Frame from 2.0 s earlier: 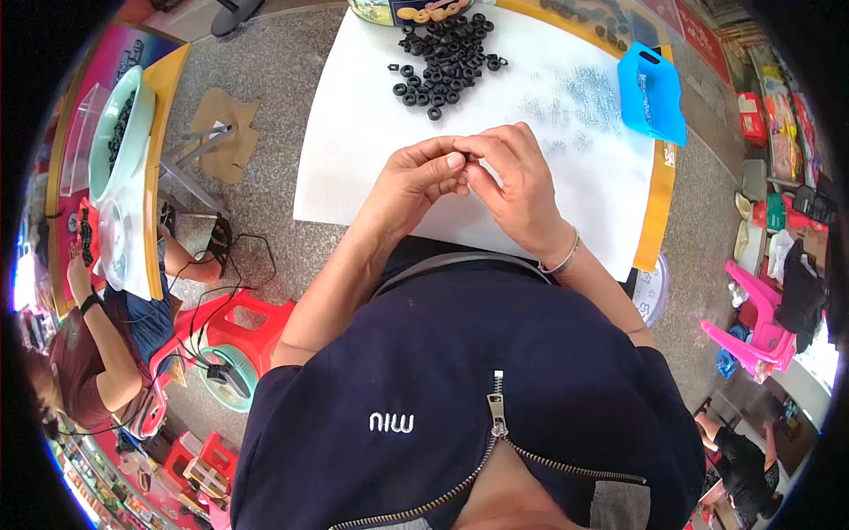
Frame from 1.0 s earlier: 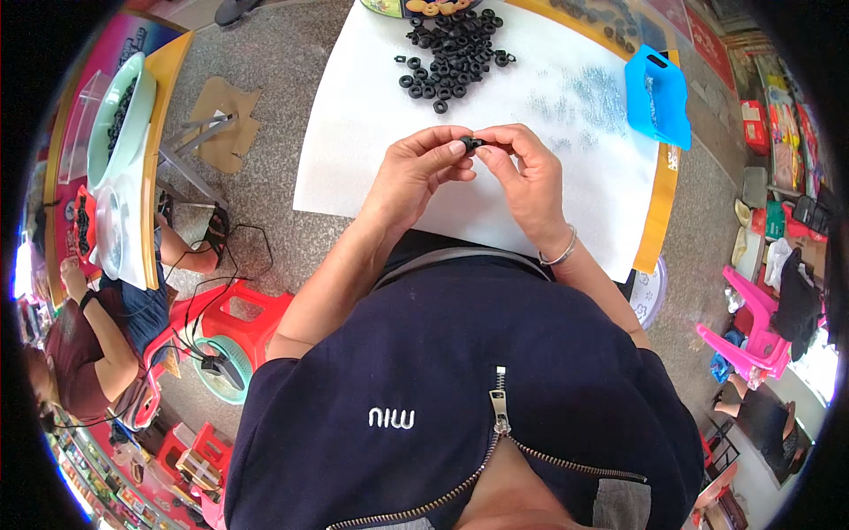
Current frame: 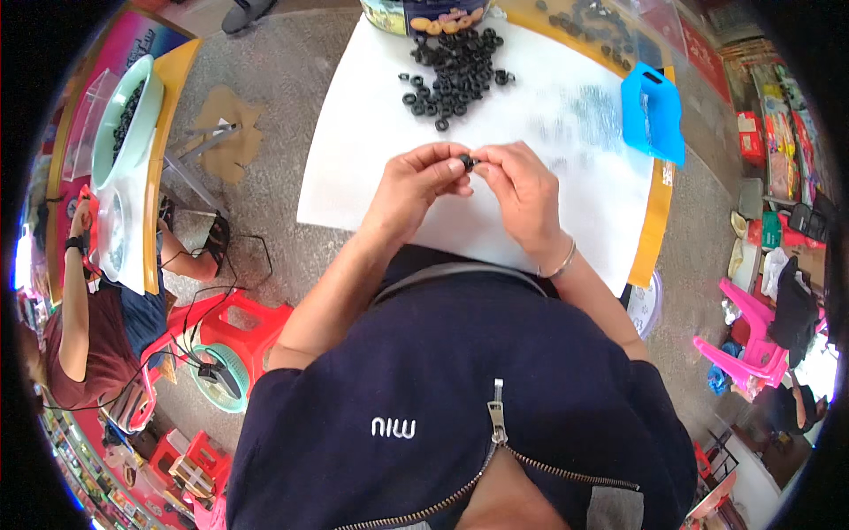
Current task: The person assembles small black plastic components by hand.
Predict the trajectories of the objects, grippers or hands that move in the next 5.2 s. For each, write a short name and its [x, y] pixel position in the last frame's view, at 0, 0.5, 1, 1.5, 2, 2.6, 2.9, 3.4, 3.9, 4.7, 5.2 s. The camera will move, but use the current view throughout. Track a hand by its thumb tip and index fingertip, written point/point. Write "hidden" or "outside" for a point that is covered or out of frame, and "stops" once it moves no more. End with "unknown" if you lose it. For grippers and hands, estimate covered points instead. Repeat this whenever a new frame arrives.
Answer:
left hand: [457, 165]/[467, 158] [462, 170]/[469, 163] [462, 168]/[467, 160] [469, 172]/[477, 168] [470, 173]/[485, 169] [460, 165]/[475, 163] [463, 165]/[479, 160] [453, 162]/[469, 155] [456, 159]/[473, 153] [460, 164]/[471, 159] [462, 169]/[472, 166]
right hand: [484, 171]/[479, 161] [486, 175]/[479, 161] [480, 173]/[474, 160] [478, 185]/[472, 168] [472, 169]/[460, 156] [476, 187]/[469, 166] [481, 179]/[473, 162] [491, 166]/[481, 149] [487, 162]/[478, 146] [488, 169]/[480, 157] [484, 179]/[477, 161]

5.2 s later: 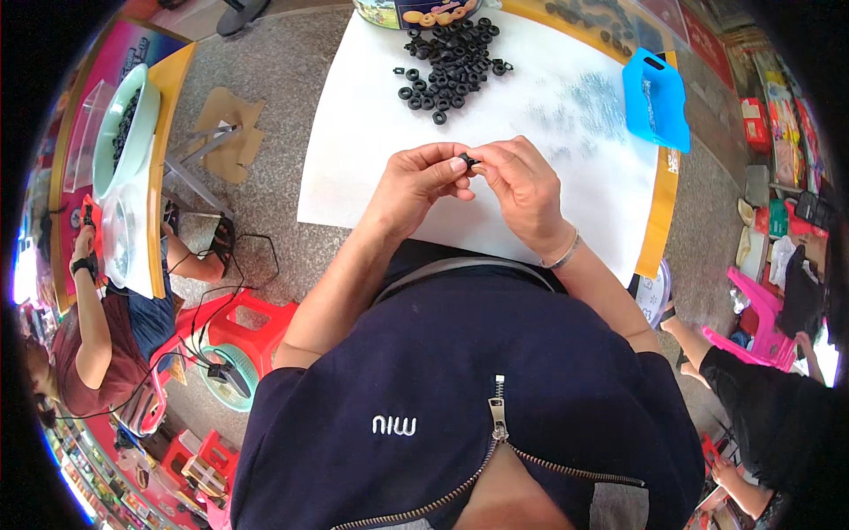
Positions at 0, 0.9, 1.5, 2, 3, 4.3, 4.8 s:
black plastic ring: hidden hidden hidden hidden [488, 87] [436, 135] [454, 144]
left hand: [461, 158]/[472, 155] [470, 175]/[479, 169] [465, 162]/[484, 173] [442, 143]/[472, 152] [446, 147]/[463, 148] [424, 134]/[441, 125] [443, 143]/[460, 130]
right hand: [483, 168]/[475, 150] [479, 186]/[477, 168] [470, 165]/[457, 158] outside [492, 98]/[494, 84] [535, 167]/[534, 153] [510, 154]/[509, 147]

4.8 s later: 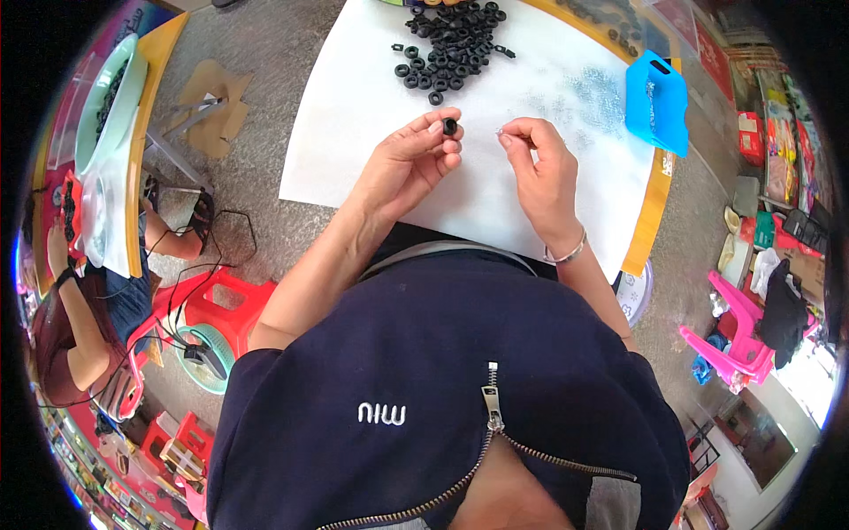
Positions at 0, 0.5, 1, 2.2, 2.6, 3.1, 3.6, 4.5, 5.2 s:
black plastic ring: [450, 126] [461, 137] [466, 141] [450, 122] [453, 126] [459, 129] [457, 130] hidden hidden
small black plastic insert: hidden hidden hidden [482, 108] [470, 123] [470, 128] [464, 134] hidden hidden
tiny metal spring: [500, 134] [470, 141] [471, 141] hidden hidden hidden hidden hidden hidden
left hand: [438, 123]/[457, 111] [454, 137]/[470, 123] [456, 137]/[474, 128] [437, 119]/[456, 114] [443, 125]/[459, 118] [448, 129]/[465, 123] [449, 128]/[461, 122] [465, 148]/[480, 156] [422, 119]/[450, 122]
right hand: [507, 140]/[506, 134] [480, 145]/[481, 139] [483, 140]/[487, 136] [492, 112]/[482, 97] [478, 133]/[474, 119] [477, 136]/[473, 123] [469, 141]/[469, 127] [460, 141]/[446, 137] outside

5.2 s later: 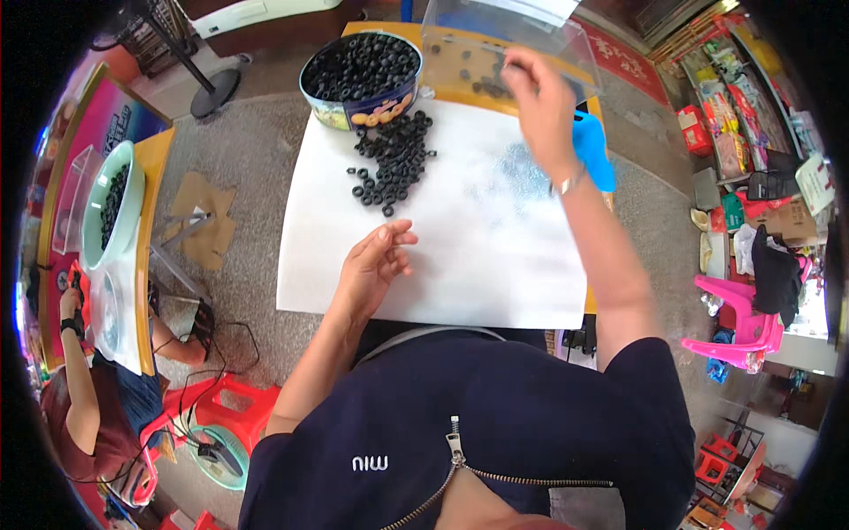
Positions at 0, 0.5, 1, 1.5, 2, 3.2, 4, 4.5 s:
black plastic ring: hidden hidden hidden [424, 170] [431, 175] [377, 213] [397, 224] [398, 225]
small black plastic insert: hidden hidden hidden hidden [417, 179] [473, 189] [430, 207] [430, 207]
left hand: [383, 228]/[407, 225] [396, 226]/[411, 225] [395, 226]/[412, 225] [396, 226]/[411, 225] [394, 224]/[413, 224] [371, 217]/[380, 206] [387, 226]/[398, 211] [389, 226]/[400, 214]
right hand: [512, 73]/[510, 59] [721, 189]/[717, 177] [435, 169]/[431, 157] [429, 176]/[424, 167] [437, 182]/[432, 171] [481, 192]/[480, 181] [468, 207]/[466, 202] [460, 204]/[459, 198]

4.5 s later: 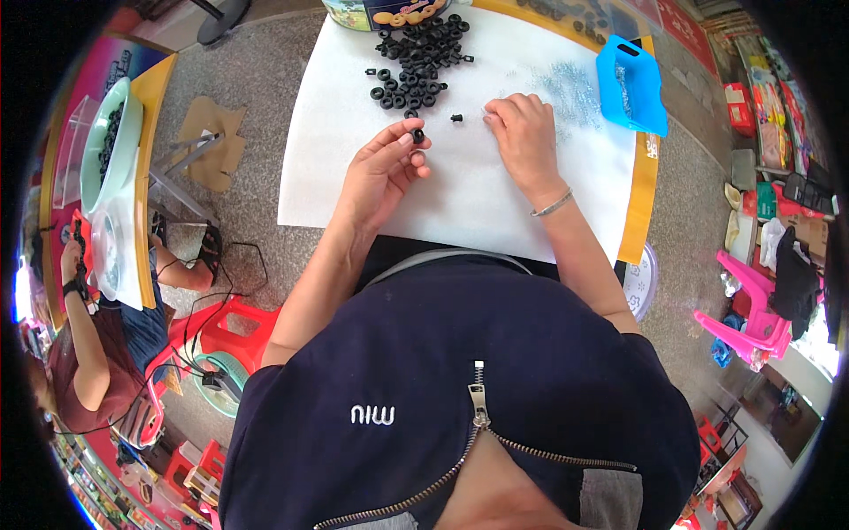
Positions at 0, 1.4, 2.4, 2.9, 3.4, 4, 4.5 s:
black plastic ring: [418, 135] [423, 138] [427, 140] [427, 138] [427, 141] [432, 149] hidden
small black plastic insert: [456, 118] [456, 118] [438, 137] [436, 134] [431, 141] hidden hidden
left hand: [407, 136]/[421, 124] [412, 140]/[429, 130] [416, 140]/[430, 133] [417, 139]/[429, 132] [421, 141]/[429, 132] [427, 149]/[436, 140] [432, 150]/[446, 146]
right hand: [490, 119]/[491, 112] [489, 113]/[489, 111] [445, 144]/[440, 133] [449, 137]/[442, 126] [446, 143]/[438, 133] [445, 158]/[439, 147] [438, 163]/[434, 151]

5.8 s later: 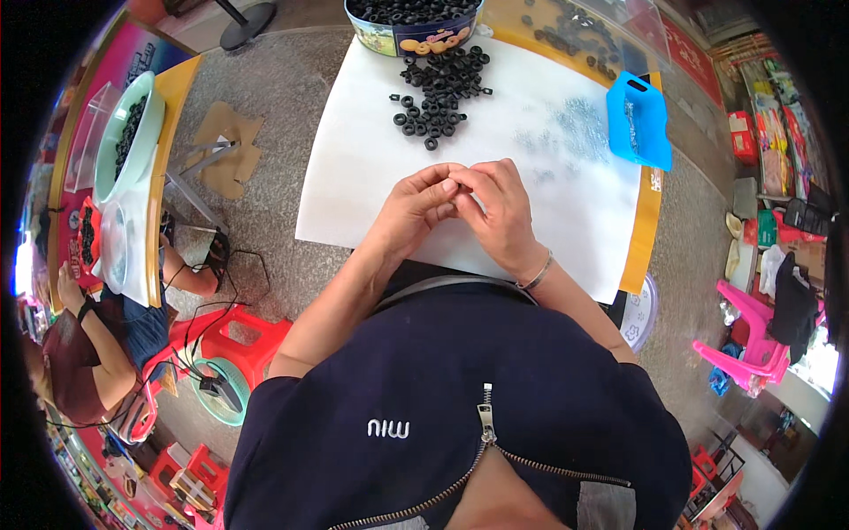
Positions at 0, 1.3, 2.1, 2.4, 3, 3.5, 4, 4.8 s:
black plastic ring: hidden [456, 176] [456, 180] [455, 180] [452, 186] [454, 184] [457, 182] [439, 170]
left hand: [449, 175]/[466, 171] [444, 174]/[458, 171] [448, 175]/[459, 173] [450, 179]/[459, 174] [447, 174]/[463, 179] [454, 187]/[469, 202] [444, 171]/[465, 181] [411, 160]/[454, 157]
right hand: [464, 193]/[456, 176] [479, 180]/[477, 172] [469, 183]/[468, 172] [469, 185]/[466, 176] [463, 192]/[459, 178] [450, 190]/[443, 185] [458, 185]/[445, 169] [462, 184]/[462, 152]

